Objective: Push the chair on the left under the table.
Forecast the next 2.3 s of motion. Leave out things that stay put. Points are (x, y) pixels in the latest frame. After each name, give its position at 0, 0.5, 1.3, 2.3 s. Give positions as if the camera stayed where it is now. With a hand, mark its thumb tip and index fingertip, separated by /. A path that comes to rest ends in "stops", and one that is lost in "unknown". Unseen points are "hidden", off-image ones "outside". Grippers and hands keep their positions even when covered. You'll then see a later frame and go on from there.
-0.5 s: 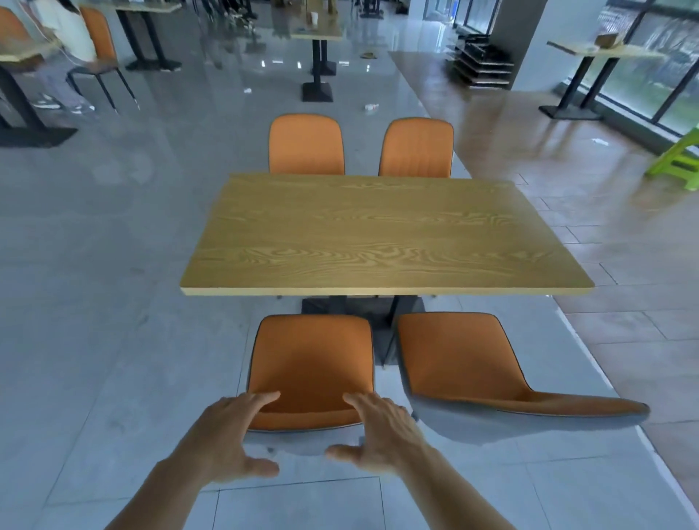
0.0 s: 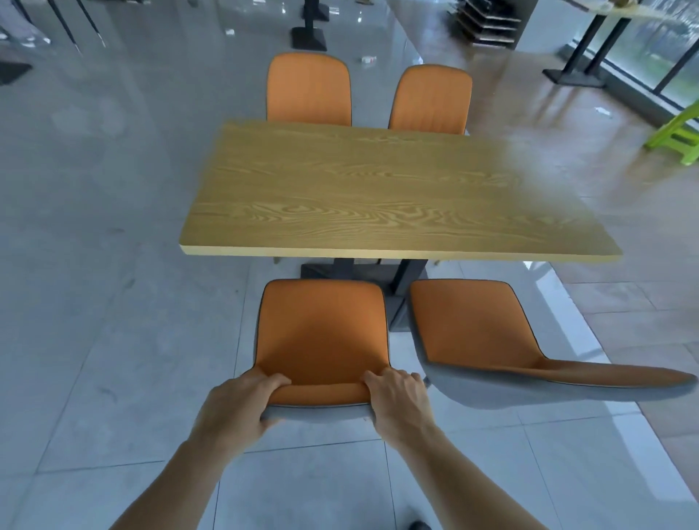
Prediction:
left hand: (288, 414)/(293, 378) (261, 423)/(275, 391) (270, 421)/(279, 388) (276, 423)/(267, 381)
right hand: (381, 406)/(370, 389) (377, 421)/(362, 413) (380, 438)/(366, 417) (359, 419)/(364, 383)

